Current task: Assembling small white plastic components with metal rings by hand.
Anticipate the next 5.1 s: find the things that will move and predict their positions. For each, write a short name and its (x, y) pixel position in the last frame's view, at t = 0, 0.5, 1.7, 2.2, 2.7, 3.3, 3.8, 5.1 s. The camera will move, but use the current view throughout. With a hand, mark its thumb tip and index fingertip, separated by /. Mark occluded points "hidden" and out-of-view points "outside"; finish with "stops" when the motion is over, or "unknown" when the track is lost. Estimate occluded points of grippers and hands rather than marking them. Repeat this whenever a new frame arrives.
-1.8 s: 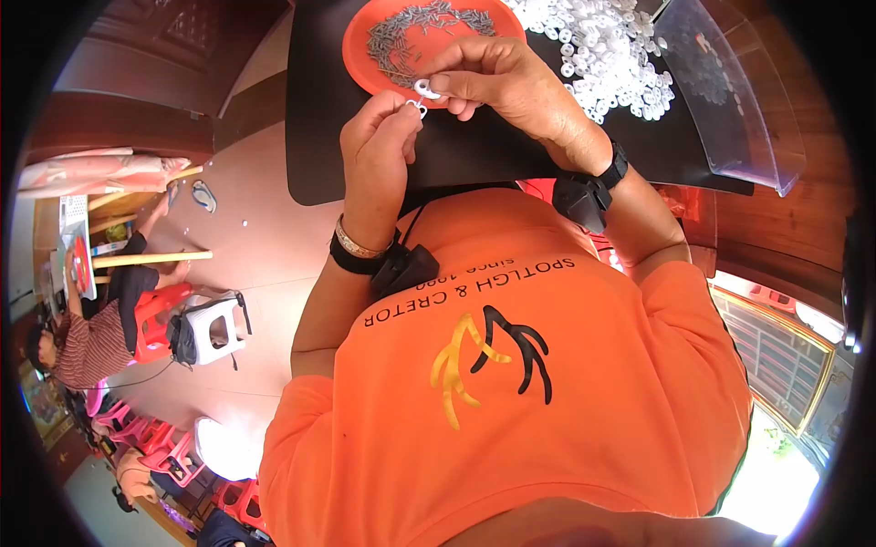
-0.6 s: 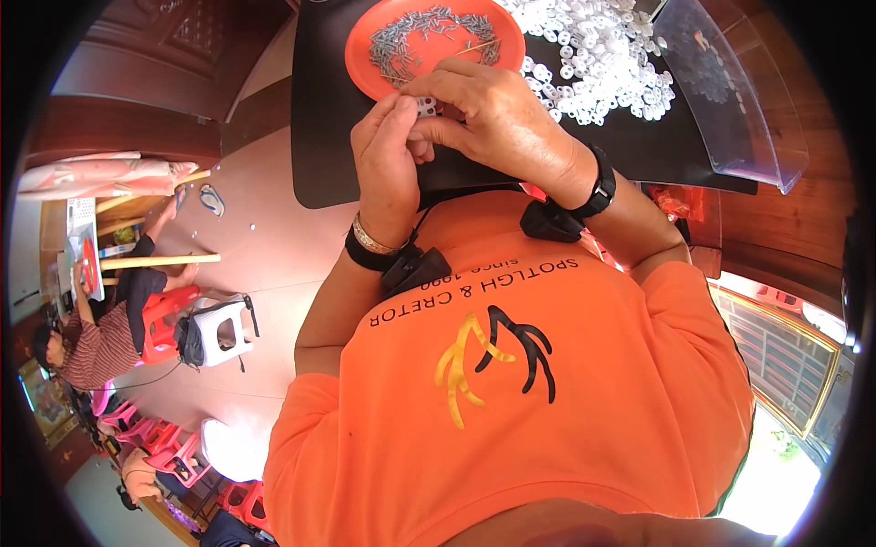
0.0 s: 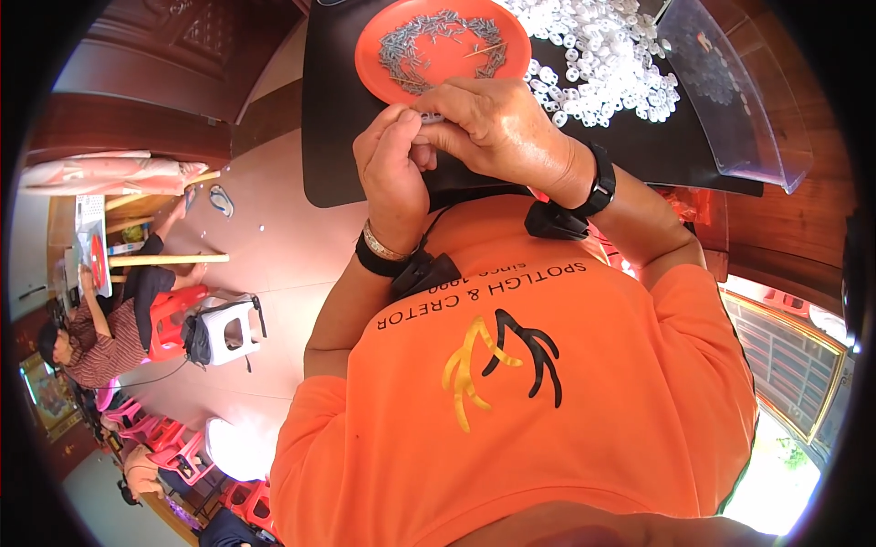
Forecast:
left hand: (405, 116)/(428, 138) (412, 123)/(426, 150) (351, 146)/(344, 122) (359, 167)/(353, 121) (362, 166)/(350, 121) (350, 165)/(340, 119) (350, 157)/(345, 115) (344, 145)/(342, 121)
right hand: (425, 132)/(428, 113) (431, 152)/(440, 121) unknown

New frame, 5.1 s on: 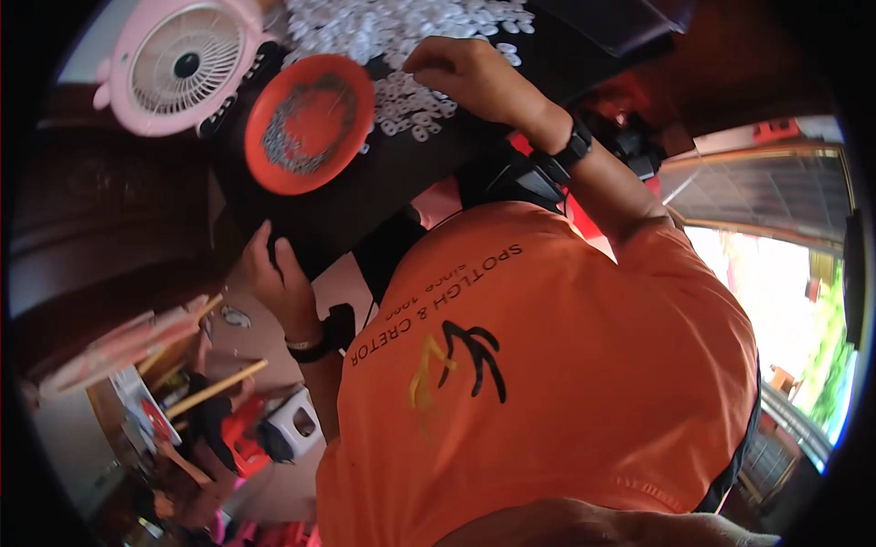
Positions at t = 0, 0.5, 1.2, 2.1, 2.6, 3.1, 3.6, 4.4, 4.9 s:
small white plastic insert: hidden (346, 169) hidden hidden (335, 217) (291, 251) (288, 291) (324, 246) (309, 250)
left hand: (280, 242)/(269, 224) (343, 175)/(361, 175) (345, 184)/(359, 198) (307, 185)/(336, 167) (326, 217)/(345, 223) (286, 252)/(301, 257) (288, 291)/(304, 296) (318, 245)/(331, 252) (305, 250)/(319, 257)
right hand: (421, 77)/(410, 67) (355, 162)/(343, 161) (362, 181)/(349, 174) (343, 195)/(341, 184) (359, 209)/(333, 170) (306, 95)/outside unknown

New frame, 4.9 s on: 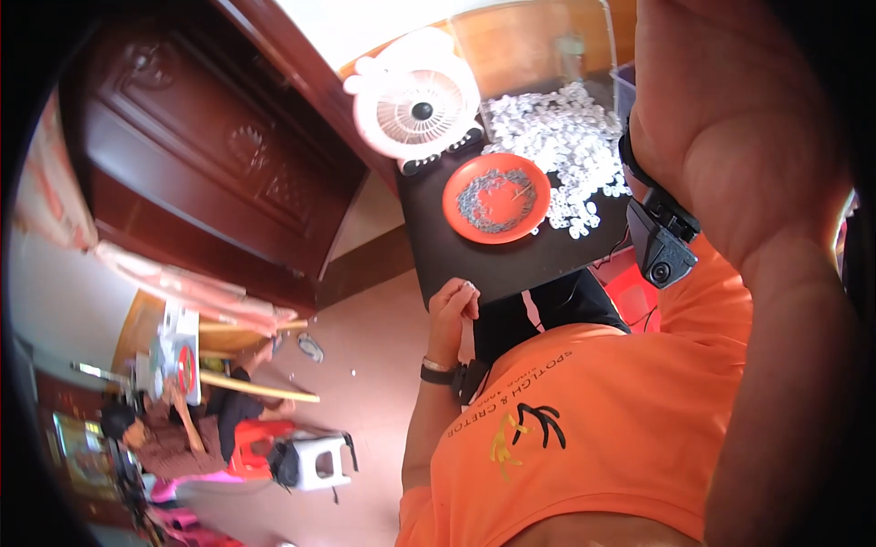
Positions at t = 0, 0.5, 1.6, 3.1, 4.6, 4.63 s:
small white plastic insert: (469, 286) (467, 281) (471, 289) (482, 271) (523, 257) (525, 259)
left hand: (466, 285)/(474, 294) (462, 281)/(472, 290) (470, 291)/(478, 299) (476, 270)/(488, 282) (523, 258)/(527, 271) (522, 258)/(526, 271)
right hand: (512, 106)/outside (575, 120)/(588, 30) (509, 116)/(525, 43) (557, 33)/outside (537, 257)/(537, 253) (541, 248)/(539, 243)

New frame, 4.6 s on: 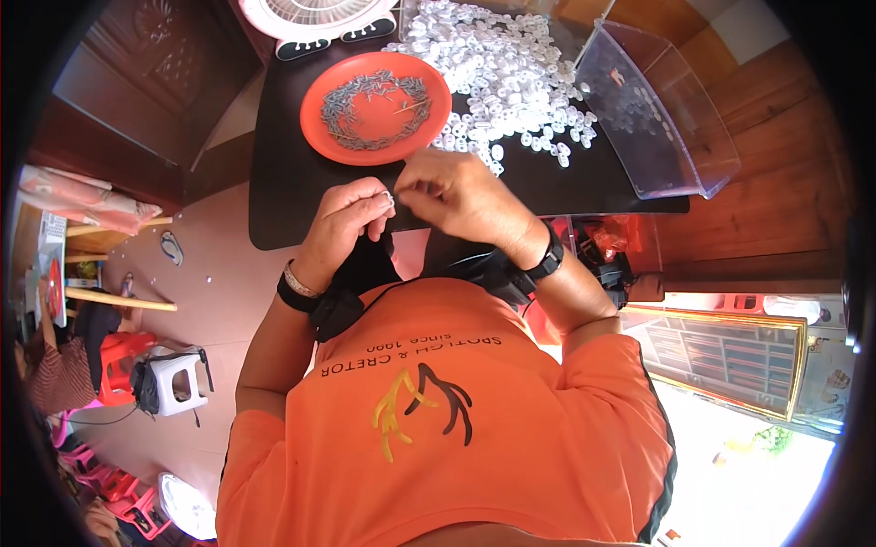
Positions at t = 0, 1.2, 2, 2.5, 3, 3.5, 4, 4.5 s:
small white plastic insert: (389, 198) (362, 181) (356, 174) (344, 32) (371, 69) (383, 76) stops
left hand: (384, 196)/(387, 214) (354, 181)/(370, 198) (349, 172)/(365, 191) (334, 36)/(349, 47) (363, 68)/(376, 82) (380, 75)/(380, 96) stops
right hand: (414, 189)/(414, 182) (490, 130)/(491, 124) (385, 116)/(386, 112) (384, 72)/(396, 84) (404, 50)/(401, 65) (392, 63)/(396, 81) (392, 74)/(398, 78) (393, 67)/(398, 77)

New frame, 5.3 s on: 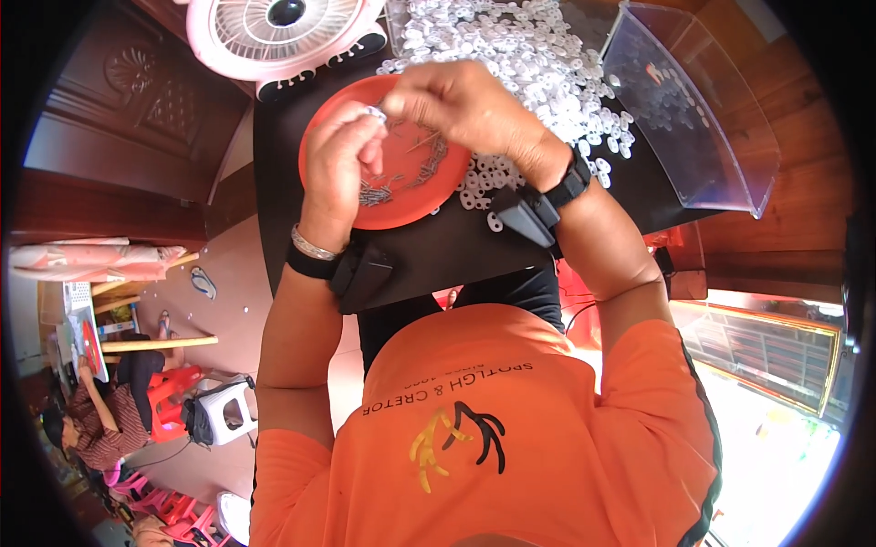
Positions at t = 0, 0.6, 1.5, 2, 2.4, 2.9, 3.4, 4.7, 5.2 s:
small white plastic insert: (376, 114) (353, 107) (373, 110) (375, 111) (384, 116) (385, 118) (379, 116) hidden hidden
white oval plastic shell: hidden (474, 76) (390, 104) (393, 105) (395, 100) (388, 107) (381, 108) (393, 120) hidden
left hand: (371, 116)/(381, 132) (348, 109)/(359, 122) (363, 113)/(384, 125) (364, 112)/(383, 127) (378, 119)/(390, 136) (381, 120)/(393, 135) (376, 119)/(391, 133) (371, 117)/(395, 130) (358, 110)/(381, 128)
right hand: (399, 92)/(409, 95) (477, 80)/(475, 71) (401, 107)/(391, 100) (396, 106)/(388, 109) (402, 98)/(392, 97) (398, 113)/(390, 105) (395, 122)/(385, 102) (391, 138)/(389, 120) outside

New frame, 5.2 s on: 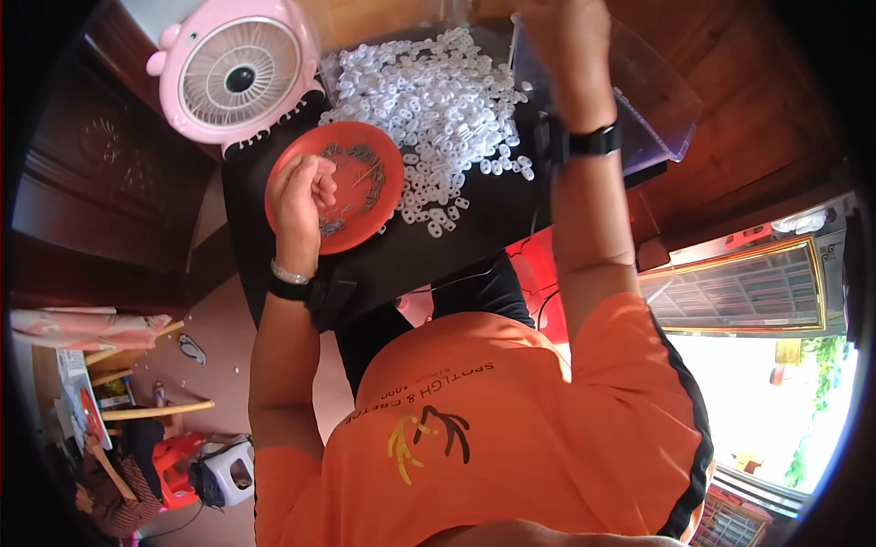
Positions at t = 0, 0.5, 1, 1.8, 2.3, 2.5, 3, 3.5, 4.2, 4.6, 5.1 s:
small white plastic insert: hidden hidden hidden hidden (329, 154) (327, 159) (327, 153) (293, 158) (304, 157) (329, 164) (320, 163)
left hand: (303, 160)/(323, 172) (306, 154)/(325, 165) (307, 155)/(325, 168) (310, 156)/(330, 166) (325, 159)/(341, 169) (321, 162)/(333, 173) (329, 159)/(341, 169) (291, 160)/(303, 169) (300, 159)/(311, 168) (324, 167)/(334, 174) (317, 166)/(328, 174)
right hand: outside (413, 135)/(405, 126) (409, 133)/(404, 130) (406, 119)/(395, 107) (333, 150)/(321, 146) (334, 159)/(324, 155) (336, 154)/(334, 153) (343, 179)/(334, 171) (338, 161)/(338, 157) stops

